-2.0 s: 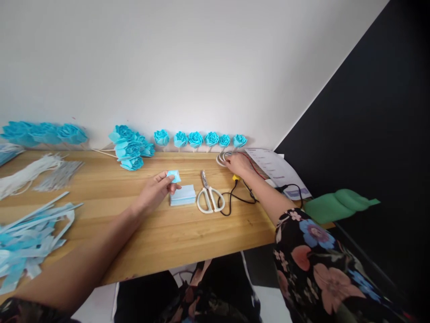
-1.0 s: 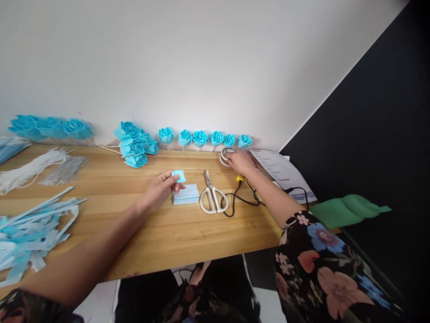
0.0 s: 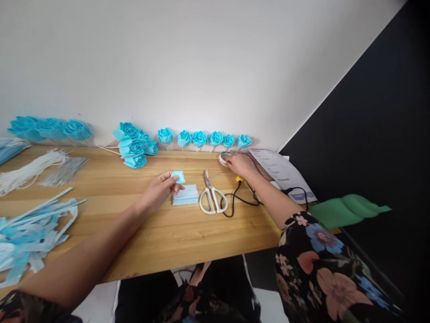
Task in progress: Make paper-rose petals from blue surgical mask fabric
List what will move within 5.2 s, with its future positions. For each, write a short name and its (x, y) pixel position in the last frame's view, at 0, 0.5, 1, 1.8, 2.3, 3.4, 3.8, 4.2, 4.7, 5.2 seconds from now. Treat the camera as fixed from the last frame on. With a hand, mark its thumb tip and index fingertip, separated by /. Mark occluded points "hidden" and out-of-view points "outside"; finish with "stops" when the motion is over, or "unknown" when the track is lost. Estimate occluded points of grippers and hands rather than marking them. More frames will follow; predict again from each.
left hand: (180, 176)/(177, 183) (180, 176)/(177, 182) (185, 180)/(181, 186) (187, 184)/(182, 186) (187, 184)/(183, 185) (189, 187)/(182, 189) (187, 183)/(182, 187) (187, 181)/(183, 186) (186, 180)/(182, 183) (185, 179)/(181, 185)
right hand: (227, 163)/(229, 164) (226, 164)/(229, 163) (191, 177)/(189, 180) (190, 181)/(195, 185) (189, 184)/(193, 188) (190, 182)/(184, 183) (191, 182)/(179, 180) (192, 182)/(179, 179) (191, 177)/(188, 177) (189, 183)/(191, 185)

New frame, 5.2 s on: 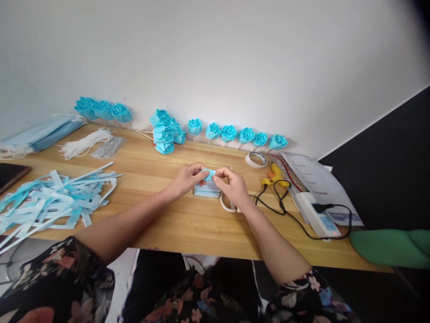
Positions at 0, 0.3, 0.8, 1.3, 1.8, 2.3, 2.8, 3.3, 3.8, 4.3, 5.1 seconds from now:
small blue mask-fabric piece: (209, 174) (208, 173) (204, 167) (204, 167) (204, 167) (209, 175) (229, 222) (227, 220) (214, 180) (211, 179) (211, 178)
white-handled scissors: (228, 200) (228, 200) (228, 200) (228, 200) (228, 200) (235, 193) (236, 193) (238, 193) (230, 202) stops
left hand: (212, 171)/(206, 178) (213, 175)/(207, 179) (208, 168)/(202, 174) (208, 169)/(201, 174) (208, 169)/(202, 174) (214, 178)/(209, 182) (225, 222)/(228, 222) (225, 221)/(229, 223) (218, 180)/(211, 185) stops
right hand: (215, 177)/(216, 179) (215, 177)/(216, 180) (242, 167)/(238, 166) (234, 175)/(232, 177) (234, 175)/(232, 177) (236, 171)/(236, 173) (244, 200)/(241, 202) (253, 198)/(250, 200) (237, 184)/(231, 183) (225, 181)/(217, 180) (221, 183)/(215, 180)

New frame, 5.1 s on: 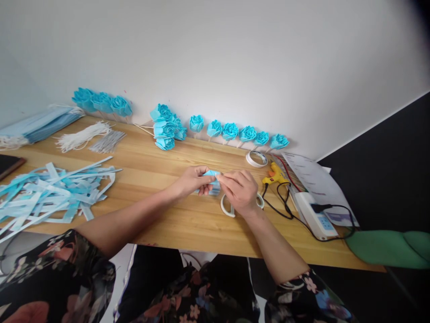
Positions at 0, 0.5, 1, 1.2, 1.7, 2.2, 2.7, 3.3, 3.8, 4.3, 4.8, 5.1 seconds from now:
left hand: (220, 178)/(211, 181) (218, 175)/(212, 179) (217, 180)/(212, 187) (220, 185)/(215, 188) (219, 182)/(215, 184) (212, 168)/(205, 174) stops
right hand: (222, 180)/(216, 178) (221, 182)/(213, 178) (222, 180)/(221, 162) (220, 179)/(221, 163) (223, 176)/(221, 164) (241, 172)/(237, 171) (230, 179)/(229, 180) (234, 179)/(232, 180) (233, 180)/(230, 179) (231, 182)/(229, 180) (231, 185)/(229, 180) (236, 176)/(233, 177)

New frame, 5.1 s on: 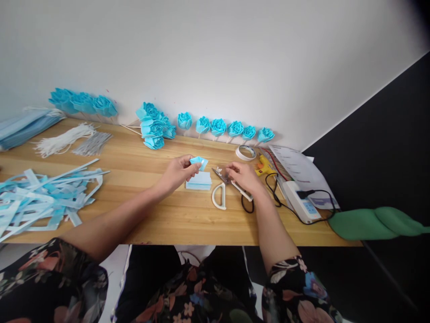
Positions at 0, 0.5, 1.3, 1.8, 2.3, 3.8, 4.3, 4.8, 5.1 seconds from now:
small blue mask-fabric piece: (200, 163) (200, 164) (203, 166) (206, 171) (206, 170) (207, 172) (209, 165) (211, 168) (200, 159)
left hand: (203, 164)/(196, 170) (203, 165)/(197, 171) (205, 167)/(200, 176) (209, 170)/(204, 180) (209, 170)/(205, 179) (208, 171)/(201, 180) (207, 171)/(200, 177) (209, 173)/(206, 176) (202, 162)/(195, 168)
right hand: (226, 170)/(223, 171) (219, 169)/(217, 168) (226, 165)/(221, 163) (219, 171)/(214, 169) (217, 172)/(212, 170) (209, 176)/(207, 158) (213, 170)/(211, 156) (210, 173)/(208, 158) (234, 158)/(232, 148)

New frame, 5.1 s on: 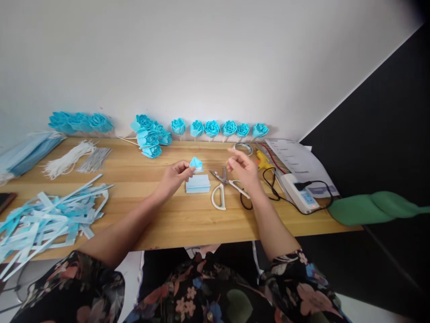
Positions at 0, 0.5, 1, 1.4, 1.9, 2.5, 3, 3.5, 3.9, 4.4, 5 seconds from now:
small blue mask-fabric piece: (196, 165) (195, 166) (195, 166) (196, 166) (200, 170) (202, 173) (201, 172) (200, 171) (200, 172) (198, 170) (196, 167)
left hand: (198, 169)/(193, 174) (197, 168)/(192, 169) (198, 168)/(195, 167) (198, 169)/(196, 168) (201, 173)/(201, 174) (204, 175)/(204, 177) (204, 175)/(203, 178) (202, 174)/(201, 177) (201, 173)/(202, 176) (199, 170)/(200, 170) (198, 172)/(196, 155)
right hand: (228, 161)/(226, 151) (224, 173)/(221, 174) (219, 174)/(217, 176) (221, 173)/(218, 175) (217, 169)/(213, 167) (213, 172)/(206, 171) (212, 173)/(204, 172) (211, 173)/(204, 172) (209, 176)/(201, 174) (212, 167)/(207, 156) (199, 171)/(197, 154)

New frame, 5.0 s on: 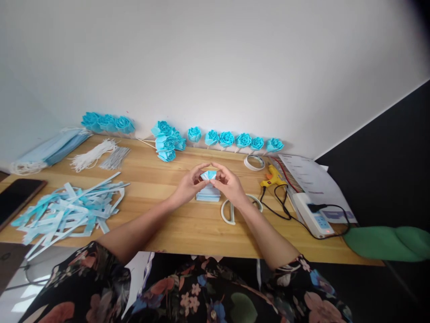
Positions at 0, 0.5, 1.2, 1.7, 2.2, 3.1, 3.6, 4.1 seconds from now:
small blue mask-fabric piece: (209, 176) (211, 177) (213, 180) (215, 183) stops
left hand: (211, 181)/(209, 164) (213, 183)/(211, 169) (215, 185)/(208, 190) (212, 189)/(204, 193) (212, 187)/(208, 191) (213, 185)/(208, 190) (212, 190)/(206, 194) (212, 189)/(207, 193)
right hand: (211, 180)/(210, 163) (215, 179)/(214, 165) (212, 182)/(211, 168) (210, 185)/(208, 172) (211, 184)/(209, 169) (216, 178)/(212, 168) (211, 183)/(208, 172) (212, 183)/(208, 171)

